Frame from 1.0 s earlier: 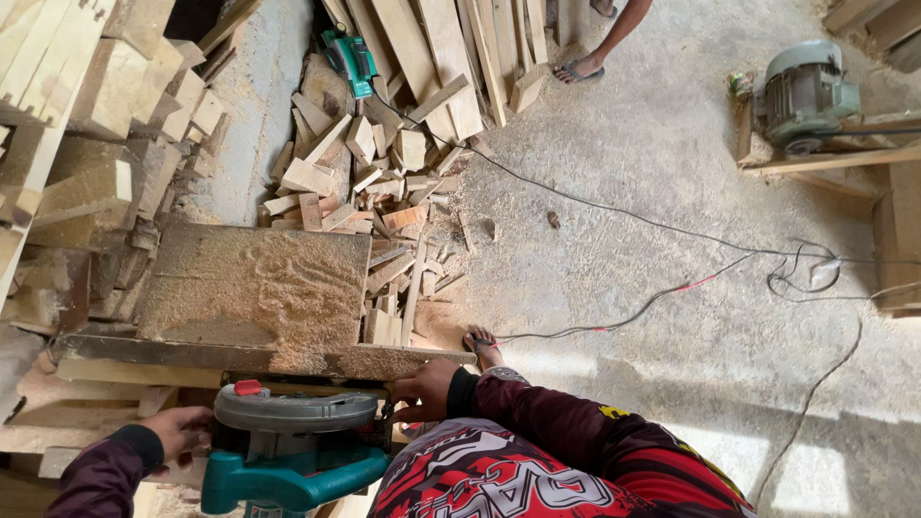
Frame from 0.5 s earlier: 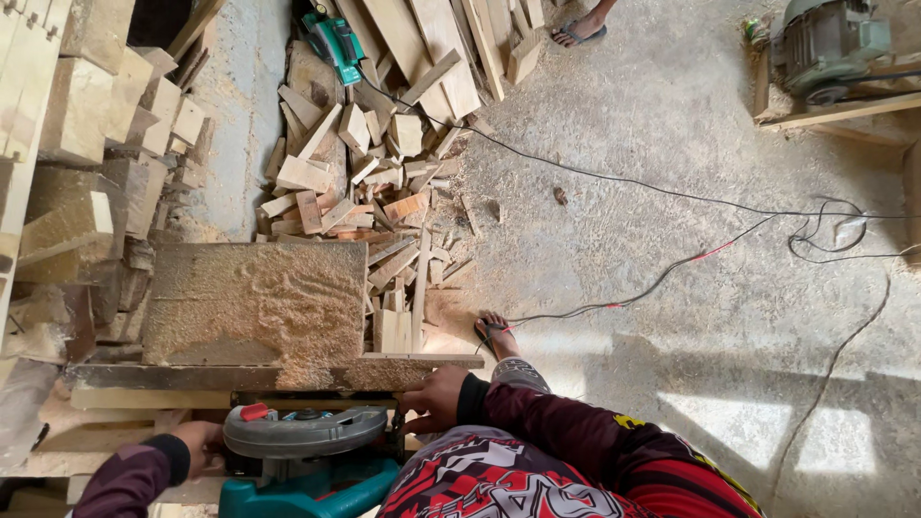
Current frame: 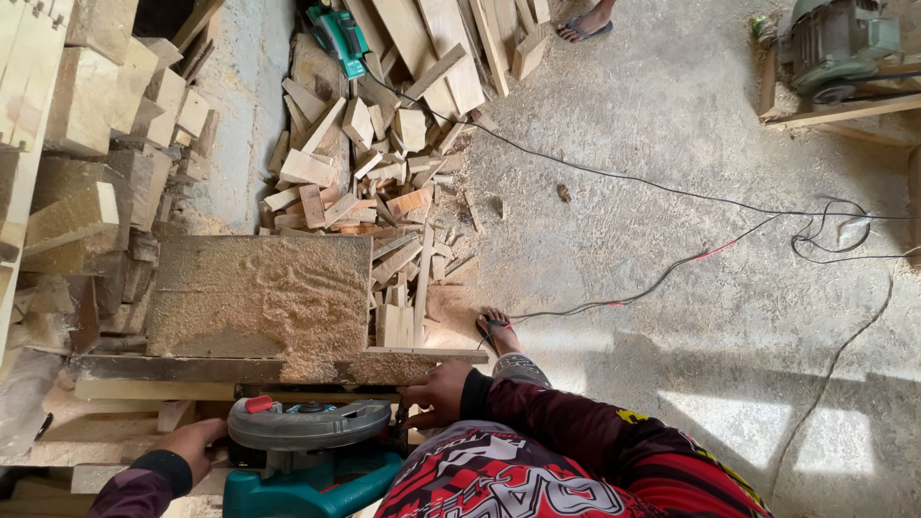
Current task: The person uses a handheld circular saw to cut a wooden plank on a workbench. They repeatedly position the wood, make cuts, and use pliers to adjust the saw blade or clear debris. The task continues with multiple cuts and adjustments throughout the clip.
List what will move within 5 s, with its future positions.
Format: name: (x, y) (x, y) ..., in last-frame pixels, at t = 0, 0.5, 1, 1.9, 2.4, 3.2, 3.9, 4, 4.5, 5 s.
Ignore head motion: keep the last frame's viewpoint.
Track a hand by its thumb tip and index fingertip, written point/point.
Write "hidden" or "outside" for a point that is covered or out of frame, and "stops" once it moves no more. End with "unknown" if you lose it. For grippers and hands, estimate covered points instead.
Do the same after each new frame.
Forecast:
yellow-handled pliers: hidden hidden hidden hidden outside outside (242, 489) (241, 476) stops
left hand: (220, 450)/(238, 432) (227, 451)/(230, 430) (230, 454)/(237, 429) (227, 442)/(236, 425) (247, 427)/(249, 397) outside (267, 513)/(261, 515) (263, 500)/(256, 502) (256, 499)/(240, 508) (252, 502)/(237, 513)
right hand: (409, 429)/(413, 407) (410, 426)/(411, 406) (410, 428)/(409, 408) (410, 427)/(413, 402) (415, 412)/(416, 394) (413, 404)/(419, 389) (415, 402)/(421, 387) (415, 403)/(421, 389) (421, 409)/(430, 399) (420, 412)/(429, 402)

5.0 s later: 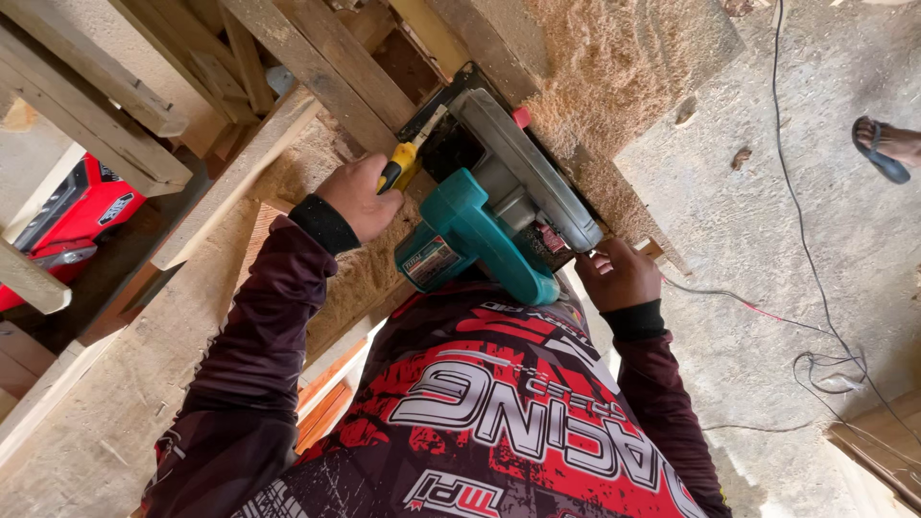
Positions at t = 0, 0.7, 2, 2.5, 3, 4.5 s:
yellow-handled pliers: (404, 154) (407, 157) (529, 290) (649, 269) (619, 293) (576, 297)
left hand: (394, 191)/(373, 187) (396, 201)/(383, 182) (556, 337)/(523, 278) (586, 337)/(588, 322) (546, 279)/(551, 271) (542, 289)/(547, 274)
right hand: (580, 256)/(596, 256) (579, 256)/(596, 254) (609, 360)/(587, 294) (648, 292)/(638, 283) (615, 314)/(608, 308) (568, 317)/(558, 314)

